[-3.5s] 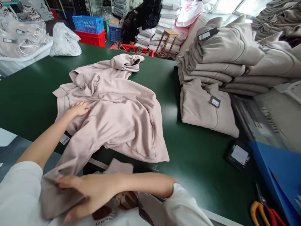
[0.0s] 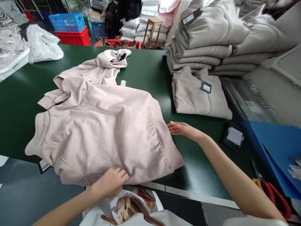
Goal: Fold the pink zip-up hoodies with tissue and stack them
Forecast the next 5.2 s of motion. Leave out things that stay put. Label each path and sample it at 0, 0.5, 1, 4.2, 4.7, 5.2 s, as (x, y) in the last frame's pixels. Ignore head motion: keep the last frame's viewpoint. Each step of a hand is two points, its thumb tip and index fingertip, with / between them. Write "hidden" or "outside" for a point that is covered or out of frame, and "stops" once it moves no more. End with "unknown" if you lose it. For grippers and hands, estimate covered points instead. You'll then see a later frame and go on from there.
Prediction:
pink zip-up hoodie: (111, 132) (115, 137) (122, 145) (121, 129) (118, 133) (121, 133)
left hand: (120, 181)/(123, 181) (104, 128)/(101, 120) (115, 128)/(116, 122) (80, 85)/(75, 79) (115, 105)/(116, 101) (114, 105)/(115, 102)

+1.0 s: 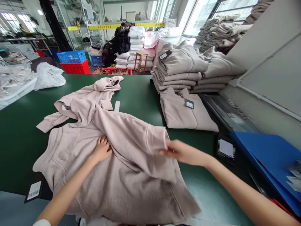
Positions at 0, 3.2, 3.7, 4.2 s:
pink zip-up hoodie: (118, 166) (117, 149) (115, 153) (118, 153)
left hand: (111, 147)/(112, 141) (79, 108)/(75, 103) (111, 124)/(112, 121) (110, 125)/(111, 121)
right hand: (162, 155)/(167, 152) (159, 119)/(162, 115) (117, 113)/(116, 110) (114, 114)/(113, 115)

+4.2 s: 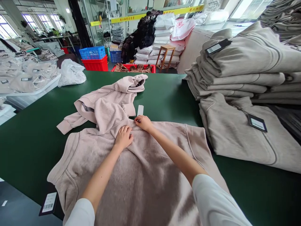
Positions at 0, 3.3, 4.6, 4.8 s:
pink zip-up hoodie: (139, 173) (134, 171) (127, 159) (128, 161)
left hand: (131, 135)/(132, 130) (110, 147)/(106, 135) unknown
right hand: (136, 121)/(135, 122) (133, 104)/(132, 100) (210, 180)/(222, 197) (226, 184)/(245, 205)

